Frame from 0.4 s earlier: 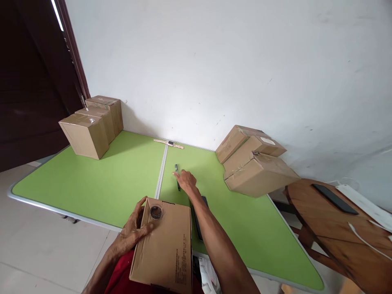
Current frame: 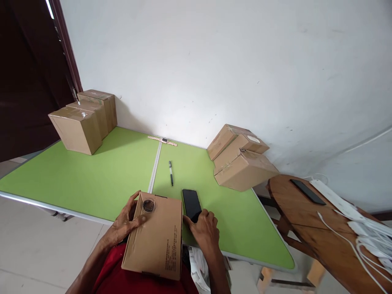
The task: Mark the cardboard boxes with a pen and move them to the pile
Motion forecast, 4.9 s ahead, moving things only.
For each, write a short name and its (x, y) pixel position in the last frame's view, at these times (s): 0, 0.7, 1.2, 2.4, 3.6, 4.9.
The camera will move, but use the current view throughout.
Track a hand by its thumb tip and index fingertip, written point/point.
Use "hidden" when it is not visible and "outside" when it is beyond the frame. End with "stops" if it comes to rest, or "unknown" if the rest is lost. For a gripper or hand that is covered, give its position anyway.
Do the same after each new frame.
smartphone in a clear case: (192, 206) (216, 226) (155, 227) (206, 198) (193, 196) (193, 190)
flat cardboard box with printed text and white label: (154, 235) (157, 234) (170, 228) (163, 232) (163, 231) (269, 190)
left hand: (146, 214)/(140, 190) (149, 212)/(142, 190) (152, 217)/(146, 188) (151, 211)/(144, 189) (152, 210)/(143, 189) (250, 204)/(243, 173)
right hand: (186, 217)/(198, 215) (212, 227)/(205, 219) (170, 216)/(147, 221) (215, 193)/(198, 193) (195, 197)/(197, 198) (263, 198)/(266, 191)

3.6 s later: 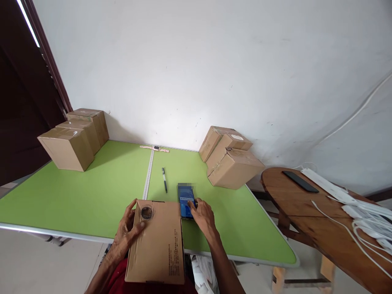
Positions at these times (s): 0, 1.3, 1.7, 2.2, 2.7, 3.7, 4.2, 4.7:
flat cardboard box with printed text and white label: (156, 241) (258, 185) (247, 184) stops
taped cardboard box with small corner hole: (66, 149) (66, 149) (66, 149) (74, 154) (94, 158) (159, 217) (144, 210) (155, 194)
left hand: (143, 219)/(136, 200) (242, 201)/(231, 172) (228, 204)/(215, 172) (51, 143)/(42, 141) (61, 158)/(76, 160) (133, 200)/(136, 184) (133, 196)/(146, 200) unknown
right hand: (190, 201)/(192, 203) (254, 194)/(257, 187) unknown

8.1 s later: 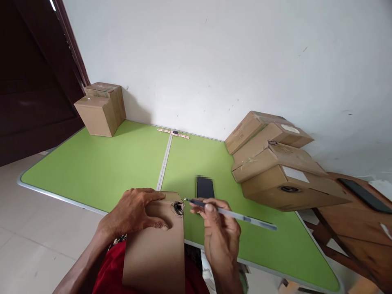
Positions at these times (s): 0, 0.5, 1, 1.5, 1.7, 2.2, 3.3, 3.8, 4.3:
black and clear pen: (232, 215) (216, 221) (216, 179) (182, 174) stops
smartphone in a clear case: (205, 192) (205, 192) (205, 192) (205, 192) (205, 192) (203, 196) (179, 231) (208, 201) (197, 187)
taped cardboard box with small corner hole: (156, 247) (156, 247) (156, 245) (155, 236) (154, 236) (153, 238) (145, 251) (156, 248) (155, 247)
left hand: (164, 225)/(166, 197) (166, 223)/(168, 196) (164, 221)/(167, 197) (162, 219)/(165, 196) (161, 218)/(164, 195) (162, 216)/(165, 196) (159, 213)/(163, 200) (161, 218)/(164, 197) (160, 217)/(164, 197)
right hand: (207, 203)/(203, 203) (188, 210)/(184, 208) (195, 180)/(193, 188) (178, 179)/(182, 178) (189, 183)/(195, 183) (198, 202)/(205, 200) (204, 233)/(171, 225) (229, 205)/(208, 198) (204, 181)/(207, 195)

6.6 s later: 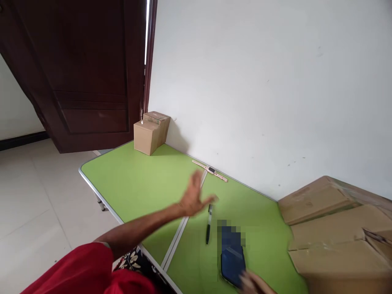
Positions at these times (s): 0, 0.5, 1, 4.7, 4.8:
taped cardboard box with large torn corner hole: (146, 137) (155, 143) (162, 148) outside outside

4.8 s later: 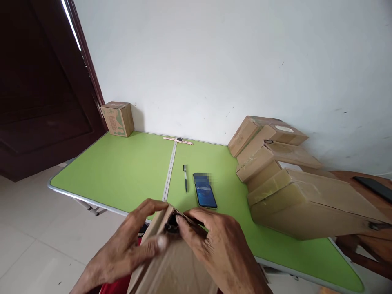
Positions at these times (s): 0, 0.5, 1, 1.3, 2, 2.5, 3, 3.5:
black and clear pen: (186, 178) (186, 178) (203, 186) (230, 199) (199, 243) (230, 195) (185, 173) (185, 179)
taped cardboard box with large torn corner hole: (171, 257) (177, 241) (171, 228) (172, 243) (174, 252) (180, 248) (175, 232) (173, 235)
left hand: (163, 242)/(167, 207) (160, 223)/(167, 206) (154, 240)/(165, 197) (163, 251)/(166, 199) (175, 261)/(172, 206) (166, 257)/(166, 206) (159, 208)/(167, 202) (156, 229)/(163, 201)
right hand: (179, 215)/(187, 234) (181, 194)/(182, 209) unknown

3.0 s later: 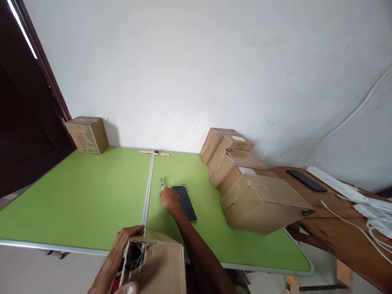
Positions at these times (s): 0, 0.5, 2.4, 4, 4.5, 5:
smartphone in a clear case: (185, 203) (181, 202) hidden (181, 192) stops
taped cardboard box with large torn corner hole: (155, 265) (152, 273) (154, 287) (150, 271) (225, 269) outside
left hand: (135, 239)/(146, 228) (130, 273)/(140, 230) (132, 286)/(137, 236) unknown
right hand: (156, 196)/(160, 193) (179, 211)/(190, 205) unknown

